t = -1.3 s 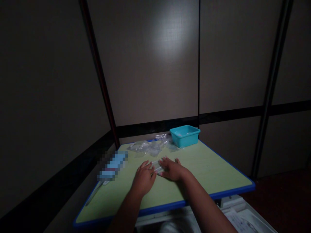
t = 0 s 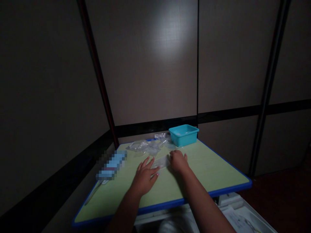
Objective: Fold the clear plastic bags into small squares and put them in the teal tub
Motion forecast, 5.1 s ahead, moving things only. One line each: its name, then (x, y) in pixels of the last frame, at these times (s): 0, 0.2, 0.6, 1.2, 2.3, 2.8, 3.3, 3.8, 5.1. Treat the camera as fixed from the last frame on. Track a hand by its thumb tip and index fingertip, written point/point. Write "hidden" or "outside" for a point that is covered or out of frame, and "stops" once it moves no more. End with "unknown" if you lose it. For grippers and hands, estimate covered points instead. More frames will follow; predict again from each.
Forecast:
left hand: (157, 174)/(161, 167) (157, 173)/(159, 165) (158, 174)/(157, 162) (161, 174)/(159, 162) (166, 175)/(161, 159) (165, 167)/(155, 157) (165, 169)/(156, 157) (165, 168)/(156, 156) (150, 158)/(150, 150)
right hand: (172, 158)/(170, 154) (171, 155)/(173, 154) (165, 160)/(171, 157) (166, 158)/(171, 155) (166, 159)/(168, 156) (166, 159)/(167, 156) (158, 154)/(159, 152) (162, 155)/(161, 153) (167, 154)/(166, 153)

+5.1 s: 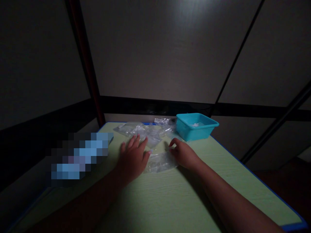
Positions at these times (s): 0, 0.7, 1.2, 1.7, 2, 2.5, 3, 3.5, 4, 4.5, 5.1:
left hand: (148, 152)/(148, 139) (156, 161)/(158, 162) (154, 161)/(158, 157) (154, 165)/(155, 158) (155, 165)/(158, 158) (155, 165)/(159, 153) (155, 164)/(158, 157) (155, 165)/(157, 156) (154, 164)/(158, 155) (156, 159)/(162, 154) (155, 163)/(158, 159)
right hand: (171, 149)/(170, 147) (171, 150)/(170, 148) (167, 161)/(168, 146) (169, 151)/(169, 145) (168, 147)/(168, 143) (166, 147)/(167, 142) (165, 146)/(167, 143) (158, 146)/(159, 142) (157, 151)/(158, 143) (168, 158)/(169, 146) (165, 164)/(167, 144)

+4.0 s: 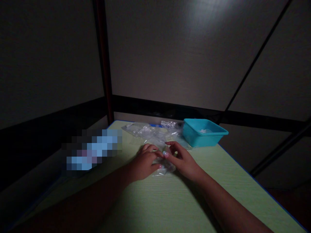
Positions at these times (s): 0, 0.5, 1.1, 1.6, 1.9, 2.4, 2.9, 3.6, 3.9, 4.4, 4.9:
clear plastic bag: (164, 165) (166, 164) (166, 164) (169, 164) (169, 163) (170, 163) (170, 161) (170, 160) (170, 159) (171, 159) (168, 158)
left hand: (160, 166)/(165, 157) (162, 161)/(169, 157) (161, 166)/(165, 161) (165, 176)/(174, 169) (164, 184)/(172, 171) (164, 183)/(172, 169) (164, 181)/(173, 167) stops
right hand: (165, 153)/(166, 146) (174, 162)/(175, 150) (171, 167)/(173, 148) (174, 167)/(173, 149) (175, 166)/(174, 148) (179, 159)/(176, 147) (179, 156)/(180, 158) (176, 152)/(179, 155) (173, 149)/(176, 152) (176, 172)/(172, 155) (170, 162)/(166, 150)

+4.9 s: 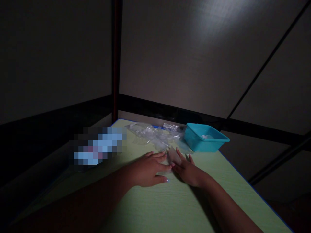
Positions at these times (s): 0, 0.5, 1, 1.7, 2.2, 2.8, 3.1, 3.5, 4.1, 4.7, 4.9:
clear plastic bag: (171, 160) (171, 161) (166, 163) (164, 164) (164, 166) (163, 166) (161, 166) (160, 169) (163, 167) stops
left hand: (167, 181)/(175, 169) (167, 170)/(173, 165) (161, 164)/(161, 160) (159, 157)/(155, 159) (161, 165)/(158, 160) (157, 158)/(158, 157) (156, 157)/(154, 157) (158, 160)/(157, 156) (166, 172)/(159, 156) (164, 165)/(158, 158) (163, 170)/(157, 158)
right hand: (172, 164)/(168, 152) (172, 164)/(168, 153) (174, 166)/(168, 150) (175, 171)/(163, 152) (173, 168)/(163, 152) (170, 173)/(162, 154) (165, 175)/(159, 157) (161, 180)/(159, 156) (171, 168)/(165, 155) stops

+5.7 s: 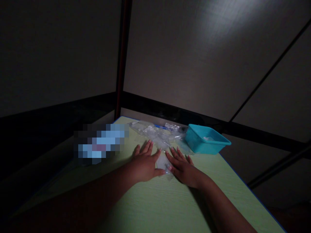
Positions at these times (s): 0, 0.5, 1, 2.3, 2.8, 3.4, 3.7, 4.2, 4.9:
clear plastic bag: (165, 166) (166, 167) (167, 168) (170, 154) (173, 167) (173, 170) (172, 171) stops
left hand: (167, 172)/(161, 149) (167, 176)/(171, 159) (168, 176)/(171, 160) (169, 157)/(170, 164) (174, 162)/(175, 161) (174, 165)/(175, 165) (174, 165)/(174, 166) (174, 157)/(175, 165) (171, 154)/(174, 165)
right hand: (169, 167)/(167, 153) (177, 165)/(171, 150) (176, 171)/(172, 152) (175, 155)/(172, 151) (177, 157)/(174, 148) (177, 156)/(175, 157) (176, 156)/(175, 158) (176, 159)/(175, 158) (176, 160)/(176, 162)

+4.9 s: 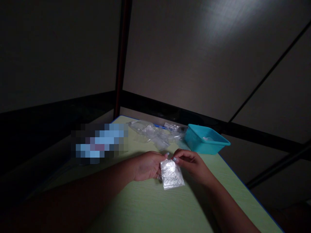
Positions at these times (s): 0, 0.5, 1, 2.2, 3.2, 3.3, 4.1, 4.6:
clear plastic bag: (172, 173) (171, 174) (171, 170) (171, 162) (175, 155) (175, 156) stops
left hand: (170, 154)/(173, 165) (175, 163)/(173, 167) (175, 158)/(172, 164) (167, 145)/(168, 155) (170, 153)/(170, 159) (171, 154)/(171, 161) (171, 149)/(175, 159) (174, 157)/(173, 163)
right hand: (176, 160)/(175, 162) (174, 162)/(173, 159) (174, 159)/(175, 161) (176, 153)/(178, 156) (183, 147)/(184, 151) (183, 147)/(184, 151) (181, 147)/(182, 154) (185, 145)/(181, 153)

